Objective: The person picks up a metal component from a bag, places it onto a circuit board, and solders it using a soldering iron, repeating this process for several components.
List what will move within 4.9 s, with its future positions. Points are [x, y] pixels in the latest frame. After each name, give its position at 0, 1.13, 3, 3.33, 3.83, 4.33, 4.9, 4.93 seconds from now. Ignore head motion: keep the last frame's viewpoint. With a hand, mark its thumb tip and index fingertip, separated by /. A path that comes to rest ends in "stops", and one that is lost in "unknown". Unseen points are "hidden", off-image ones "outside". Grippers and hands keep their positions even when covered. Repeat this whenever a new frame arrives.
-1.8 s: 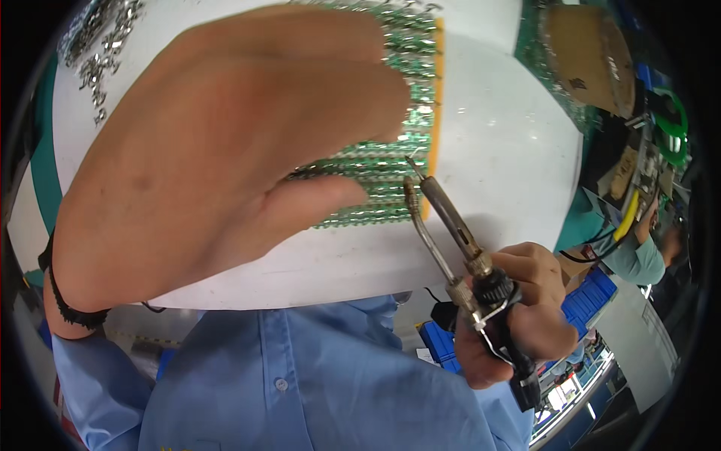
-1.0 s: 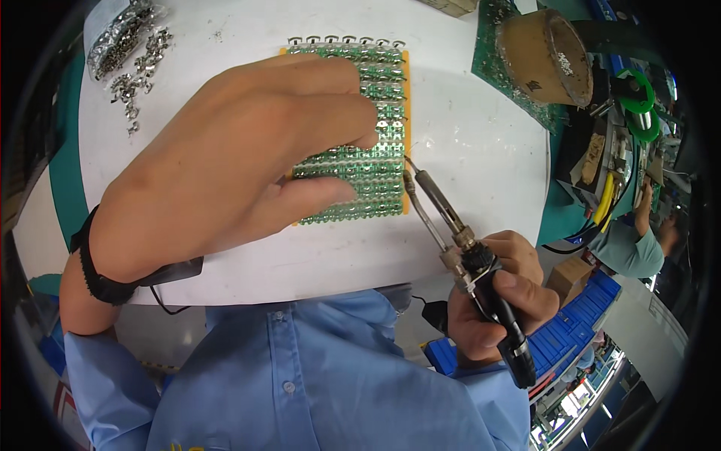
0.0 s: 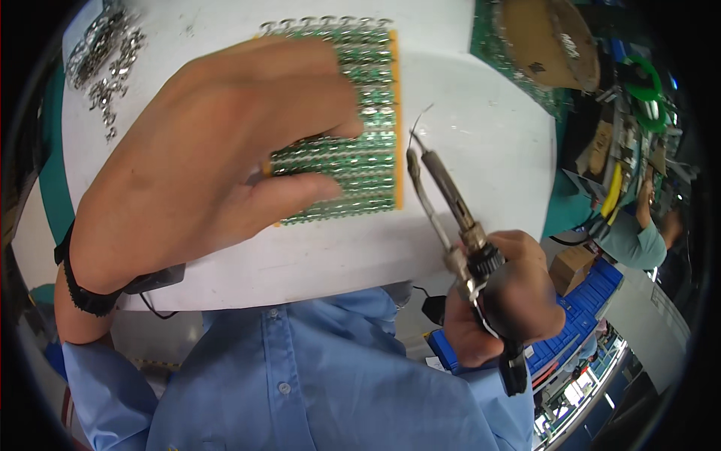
soldering iron with solder feed tube: [480, 255] [551, 192] [447, 234] [446, 235] [457, 239] [504, 234] [506, 226] [506, 226]
right hand: [467, 369]/[520, 276] [554, 266]/[565, 187] [453, 370]/[473, 257] [450, 374]/[473, 251] [478, 371]/[488, 264] [525, 352]/[542, 255] [516, 350]/[537, 254] [516, 349]/[538, 254]

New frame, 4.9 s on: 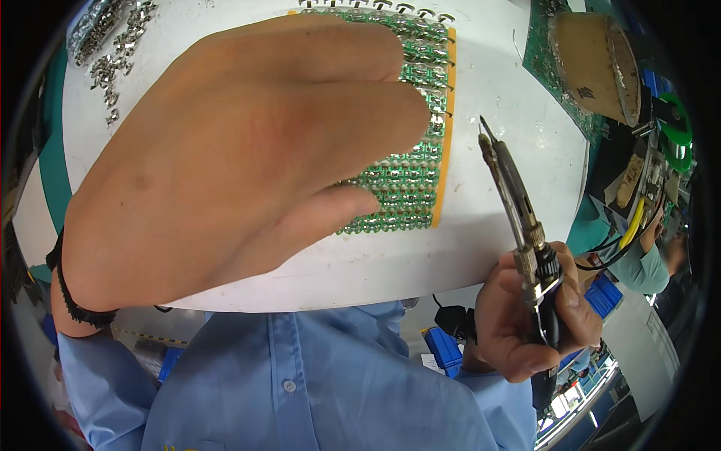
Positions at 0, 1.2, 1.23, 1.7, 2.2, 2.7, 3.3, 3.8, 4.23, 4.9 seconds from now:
soldering iron with solder feed tube: [541, 258] [570, 240] [570, 240] [465, 302] [520, 277] [531, 247] [555, 231] [522, 253] [517, 250] [566, 242]
small metal contact clip: hidden hidden hidden [402, 335] [428, 301] [427, 262] hidden hidden hidden hidden
left hand: [347, 213]/[396, 137] [160, 150]/[150, 137] [162, 149]/[153, 135] [361, 332]/[363, 309] [395, 320]/[396, 295] [379, 274]/[367, 251] [297, 85]/[278, 84] [263, 93]/[248, 99] [258, 91]/[243, 92] [282, 78]/[269, 90]
right hand: [532, 380]/[566, 290] [553, 309]/[596, 222] [554, 308]/[596, 221] [382, 326]/[441, 350] [439, 331]/[490, 310] [482, 344]/[511, 278] [565, 356]/[578, 244] [574, 366]/[562, 265] [571, 368]/[560, 260] [586, 357]/[597, 247]

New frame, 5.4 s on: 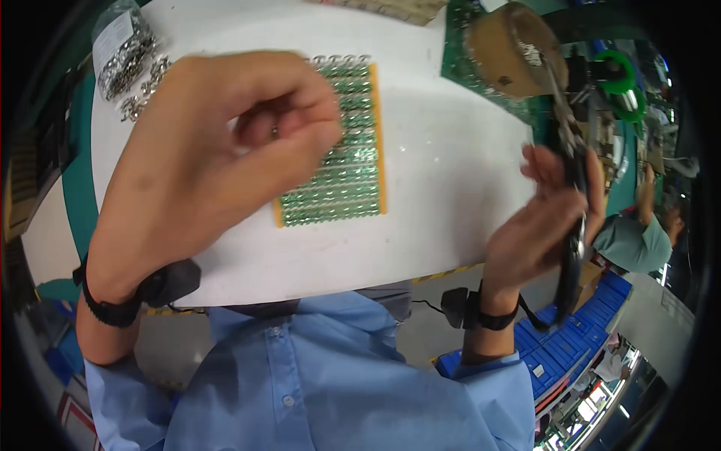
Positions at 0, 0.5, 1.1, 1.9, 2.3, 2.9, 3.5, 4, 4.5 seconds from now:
soldering iron with solder feed tube: [573, 158] [503, 239] [459, 256] [436, 229] [439, 228] [441, 230] [437, 227] [441, 231] [454, 240]
left hand: [312, 140]/[296, 141] [344, 144]/[337, 137] [350, 166]/[349, 153] [340, 166]/[344, 145] [334, 191]/[343, 163] [330, 192]/[346, 156] [317, 205]/[337, 166] [309, 212]/[334, 168] [315, 208]/[345, 159]
right hand: [577, 198]/[583, 154] [534, 354]/[531, 250] [469, 373]/[480, 268] [444, 340]/[455, 240] [446, 337]/[456, 239] [449, 341]/[458, 243] [447, 347]/[456, 233] [455, 343]/[461, 240] [479, 346]/[479, 246]

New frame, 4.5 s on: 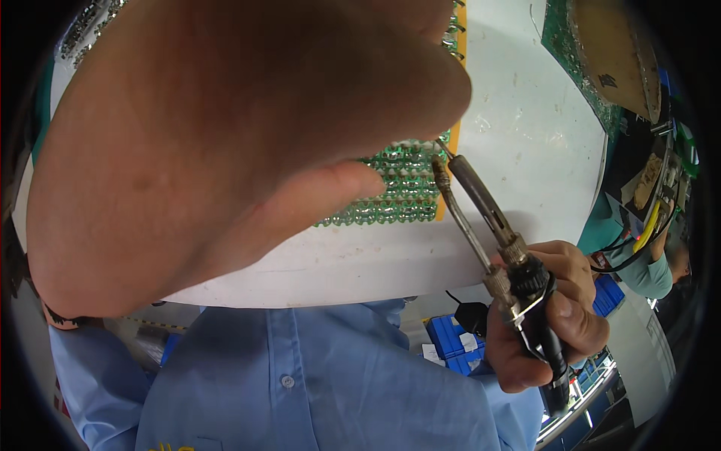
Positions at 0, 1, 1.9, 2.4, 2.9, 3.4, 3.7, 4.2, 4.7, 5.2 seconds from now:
soldering iron with solder feed tube: [524, 277] [536, 270] [515, 264] [558, 267] [652, 211] [631, 201] [618, 191] [616, 220] [495, 286] [544, 318]
small metal contact clip: hidden hidden hidden hidden hidden hidden hidden hidden [349, 303] [415, 328]
left hand: [343, 201]/[405, 133] [354, 197]/[420, 115] [341, 199]/[400, 114] [327, 188]/[392, 110] [365, 163]/[425, 82] [106, 91]/[103, 84] [127, 52]/[115, 48] [101, 44]/[108, 54] [321, 265]/[329, 302] [383, 336]/[390, 303]
right hand: [515, 407]/[557, 303] [530, 406]/[572, 297] [500, 403]/[542, 289] [543, 396]/[595, 292] [648, 231]/[660, 192] [622, 205]/[644, 177] [610, 194]/[630, 169] [600, 225]/[632, 182] [347, 305]/[396, 371] [414, 325]/[510, 371]

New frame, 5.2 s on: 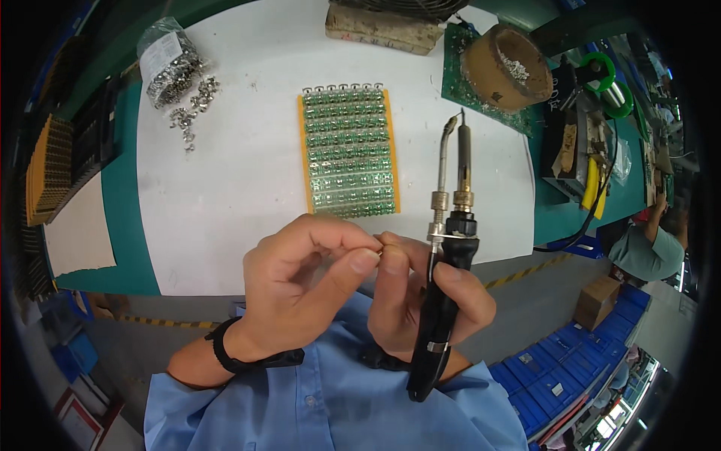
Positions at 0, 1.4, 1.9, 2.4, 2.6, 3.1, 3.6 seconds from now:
soldering iron with solder feed tube: [457, 231] [486, 222] [448, 217] stops
left hand: [364, 259]/[365, 242] [370, 153]/[364, 148] [370, 159]/[370, 149] [370, 167]/[373, 153] [366, 171]/[371, 156] [362, 177]/[370, 158] [360, 173]/[371, 152]
right hand: [384, 261]/[444, 263] [503, 317]/[511, 227] [454, 315]/[472, 218] [467, 313]/[474, 228] [464, 314]/[468, 227] [470, 313]/[473, 222] [469, 302]/[476, 227]

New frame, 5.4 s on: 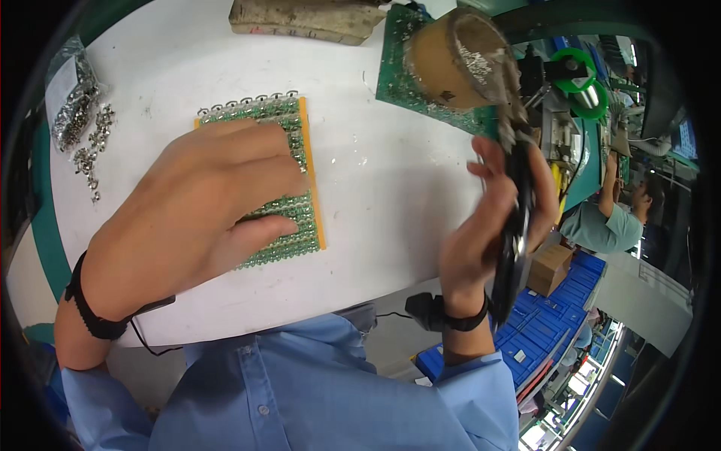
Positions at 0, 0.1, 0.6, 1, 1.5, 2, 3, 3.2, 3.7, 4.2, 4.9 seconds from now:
soldering iron with solder feed tube: [517, 158] [519, 148] [415, 255] [395, 256] [396, 255] [426, 244] [442, 227] [443, 225] [458, 232] [364, 255] [381, 256]
green circuit board panel with yellow edges: [265, 180] [265, 180] [265, 180] [265, 180] [265, 180] [265, 180] [265, 180] [263, 182] [252, 198] [236, 174] [238, 173]
left hand: [275, 235]/[289, 188] [282, 230]/[297, 187] [272, 238]/[290, 185] [272, 241]/[287, 186] [281, 236]/[301, 185] [267, 238]/[289, 186] [229, 246]/[274, 117] [219, 227]/[269, 120] [237, 267]/[295, 99] [218, 267]/[271, 87] [227, 255]/[275, 84]
right hand: [500, 193]/[523, 153] [510, 169]/[533, 139] [453, 346]/[448, 262] [433, 348]/[427, 264] [435, 355]/[425, 265] [463, 340]/[464, 250] [472, 308]/[488, 221] [473, 307]/[487, 223] [499, 321]/[493, 238] [385, 340]/[398, 267] [410, 347]/[418, 260]

